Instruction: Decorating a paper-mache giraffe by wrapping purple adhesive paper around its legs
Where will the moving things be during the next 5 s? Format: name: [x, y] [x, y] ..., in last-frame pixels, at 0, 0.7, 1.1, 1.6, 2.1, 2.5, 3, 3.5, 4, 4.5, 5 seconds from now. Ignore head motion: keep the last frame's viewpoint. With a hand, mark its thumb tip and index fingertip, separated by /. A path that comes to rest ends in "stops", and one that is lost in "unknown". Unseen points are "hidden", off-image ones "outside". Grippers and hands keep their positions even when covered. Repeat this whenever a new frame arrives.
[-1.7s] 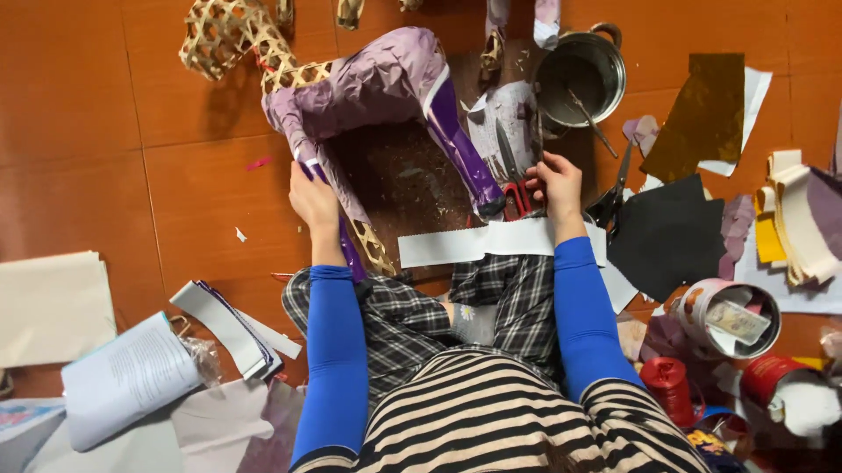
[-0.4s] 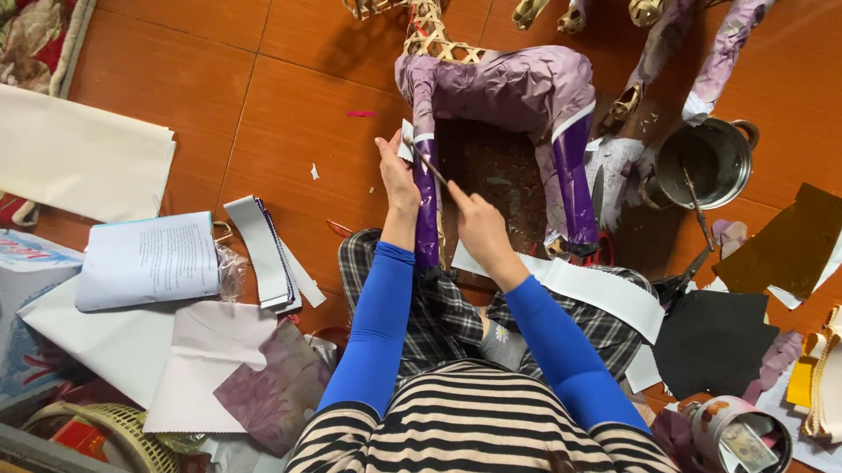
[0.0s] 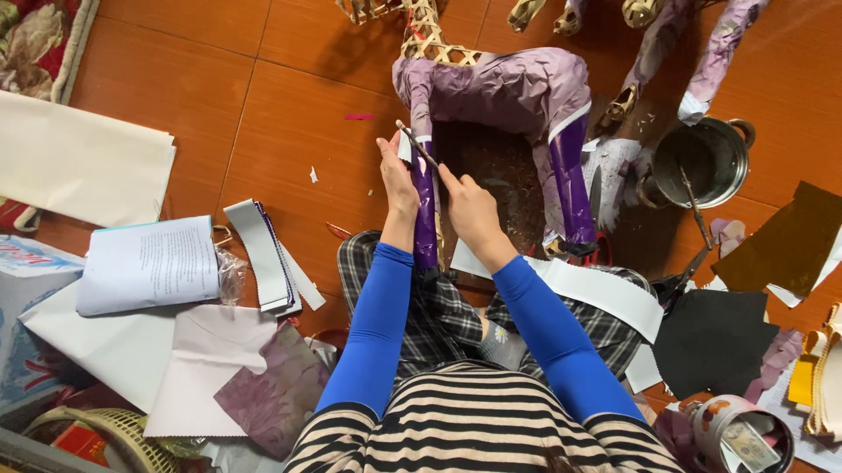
paper-mache giraffe: [484, 92] [485, 91] [478, 92] [474, 96] [503, 68] [490, 72] outside [301, 116] [398, 97] [411, 88] [414, 93]
wooden glue stick: [420, 148] [686, 186] [671, 209] stops
left hand: [379, 138]/[403, 128] [441, 154]/[442, 138] [391, 186]/[392, 167] [429, 243]/[406, 213] [401, 245]/[407, 232] [393, 245]/[392, 229] [281, 274]/[335, 238] [385, 230]/[369, 202] [444, 222]/[431, 193] [409, 226]/[396, 206] [426, 236]/[412, 223]
right hand: [456, 191]/[440, 164] [695, 224]/[692, 218] [540, 182]/[533, 167] [421, 145]/[405, 166] [435, 150]/[443, 148] [433, 130]/[427, 140] [446, 183]/[426, 195] [497, 249]/[493, 242] [529, 273]/[527, 265] [671, 332]/[673, 339] [652, 322]/[673, 334]

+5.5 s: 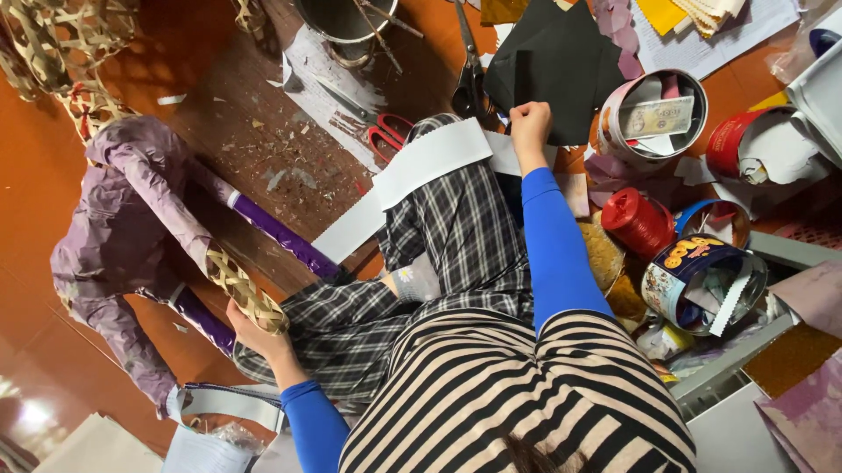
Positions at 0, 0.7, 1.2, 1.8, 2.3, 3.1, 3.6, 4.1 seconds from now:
paper-mache giraffe: [112, 223] [93, 243] stops
black paper square: [522, 81] [374, 173] [298, 237] [283, 226] [265, 241] [293, 251] [313, 233] [399, 203]
left hand: [254, 294]/[237, 295] [353, 262]/[341, 242] [287, 254]/[312, 253] [275, 238]/[301, 234] [296, 239]/[311, 233] [320, 247]/[310, 235] [315, 249]/[293, 245] [368, 239]/[361, 225]
right hand: [511, 110]/[513, 114] [365, 237]/[367, 224] [320, 116]/[308, 105] [330, 179]/[340, 183] [325, 262]/[327, 258] [317, 252]/[320, 248] [343, 213]/[346, 213] [431, 172]/[430, 157]

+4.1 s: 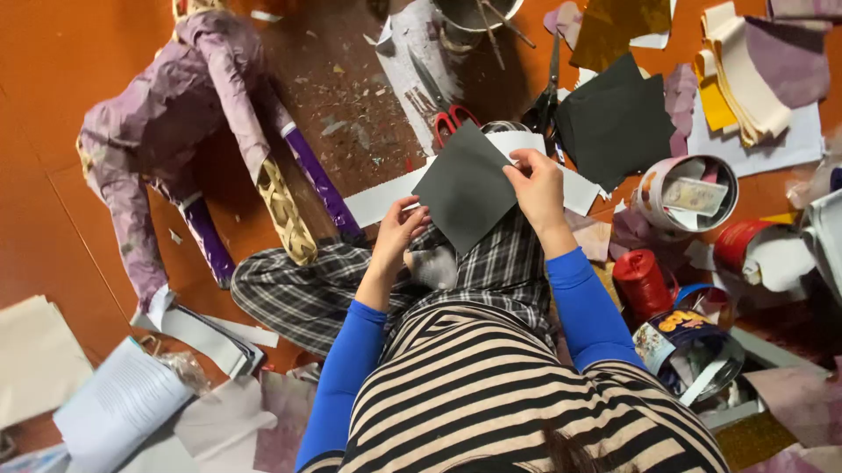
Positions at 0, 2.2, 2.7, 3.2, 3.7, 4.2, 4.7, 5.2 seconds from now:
black paper square: [467, 187] hidden hidden [641, 149] [429, 148] [391, 167] [423, 178] [396, 197]
black paper square: hidden hidden hidden hidden hidden [402, 172] [618, 127] [609, 119]
left hand: [424, 210]/[417, 197] [385, 218]/[385, 212] [386, 220]/[387, 213] [387, 220]/[391, 218] [436, 178]/[442, 189] [419, 193]/[419, 186] [385, 198]/[388, 193] [380, 193]/[384, 189]

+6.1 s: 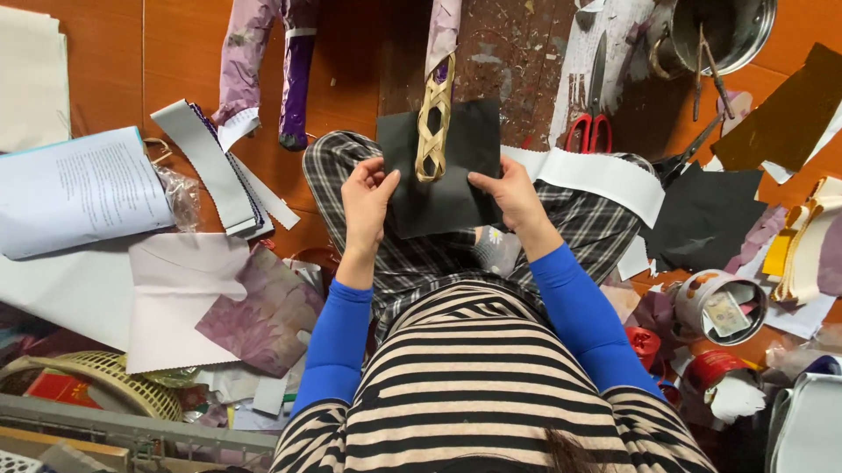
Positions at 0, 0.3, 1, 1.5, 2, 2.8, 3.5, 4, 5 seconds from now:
paper-mache giraffe: [335, 7] [335, 7] [335, 7] outside outside outside outside outside outside
black paper square: [445, 168] [435, 170] [411, 156] [431, 141] [445, 167] [458, 168] [448, 178] [438, 176] [424, 173]
purple paper strip with white backing: [524, 160] [524, 160] [524, 160] [524, 160] [524, 160] [524, 160] [524, 160] [524, 160] [493, 104]
left hand: [396, 172]/[382, 157] [408, 171]/[410, 165] [413, 176]/[398, 151] [449, 137]/[419, 119] [470, 115]/[431, 79] [475, 133]/[437, 94] [476, 142]/[438, 96] [466, 133]/[433, 99] [450, 134]/[433, 116]
right hand: [462, 174]/[471, 161] [454, 173]/[462, 146] [454, 149]/[453, 156] [448, 139]/[451, 140] [450, 125]/[447, 133] [459, 157]/[471, 165] [457, 142]/[459, 135] [444, 132]/[448, 126] [505, 107]/[515, 116]

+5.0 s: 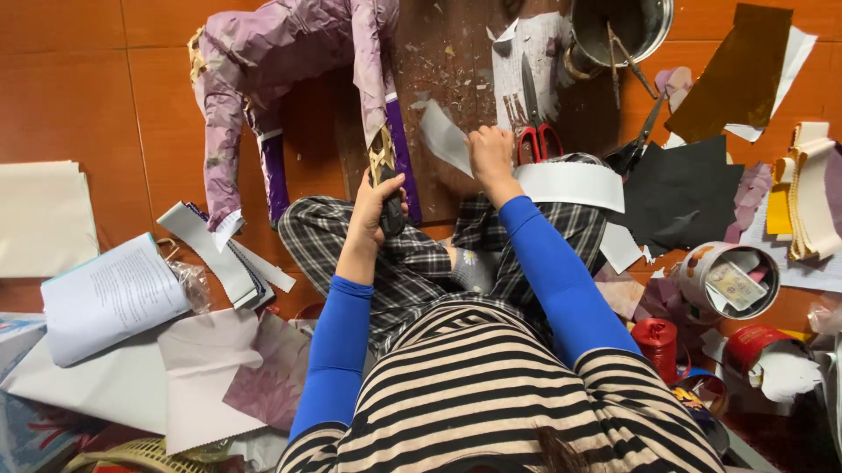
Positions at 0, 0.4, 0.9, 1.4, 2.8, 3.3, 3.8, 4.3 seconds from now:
paper-mache giraffe: [289, 37] [289, 34] [291, 23] [297, 27] [291, 97] [291, 97] [303, 82] [298, 77]
wooden glue stick: [613, 66] [613, 66] outside [583, 15] [625, 61] stops
black paper square: [392, 214] [394, 213] [399, 213] [400, 215] [406, 227] [406, 227] hidden hidden
purple paper strip with white backing: [570, 184] [575, 166] [549, 151] [549, 151] [442, 191] [446, 186] [445, 186] [502, 185]
purple paper strip with white backing: [447, 138] [468, 150] stops
left hand: [404, 175]/[389, 163] [406, 180]/[390, 162] [406, 172]/[395, 161] [399, 165]/[384, 159] [376, 198]/[376, 205] [388, 196]/[385, 194] [425, 198]/[381, 169] [435, 204]/[392, 169]
right hand: [460, 137]/[472, 143] [497, 93]/[492, 88] [595, 32]/[603, 21] [581, 33]/[577, 16] [448, 194]/[428, 218] [422, 199]/[425, 196] [423, 201]/[424, 206] [385, 169]/[393, 177]

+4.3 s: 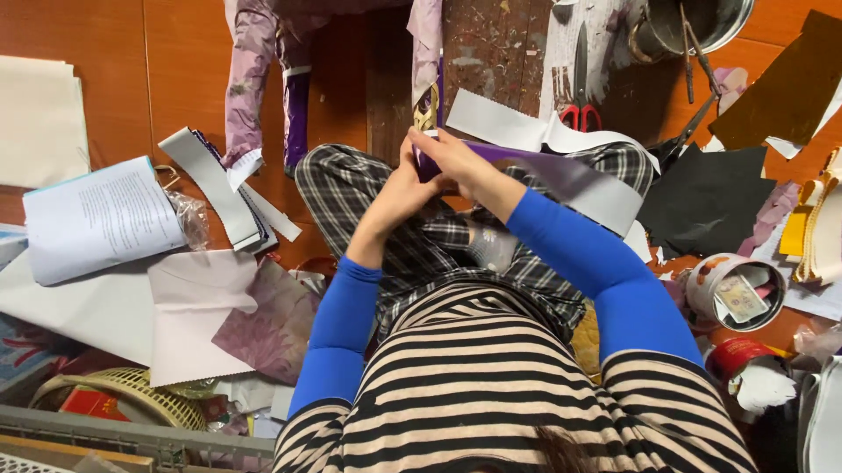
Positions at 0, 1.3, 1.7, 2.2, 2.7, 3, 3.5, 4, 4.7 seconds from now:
paper-mache giraffe: [335, 8] [315, 18] [307, 19] [300, 20] [305, 11] [301, 6] outside stops
purple paper strip with white backing: [526, 166] [391, 143] [344, 139] [510, 93] [452, 124] [446, 108] [360, 109] [466, 55] [453, 74]
left hand: [460, 175]/[417, 130] [403, 184]/[390, 171] [340, 138]/[331, 124] [477, 138]/[469, 90] [436, 143]/[399, 123] [445, 151]/[404, 121] [365, 106]/[298, 83] [486, 99]/[458, 29] [430, 130]/[397, 101]
right hand: [411, 129]/[415, 139] [415, 132]/[411, 126] [409, 131]/[408, 130] [437, 136]/[461, 147] [448, 147]/[448, 165] [395, 127]/[403, 134] [382, 117]/[392, 121] [428, 109]/[440, 115] [392, 99]/[403, 83]

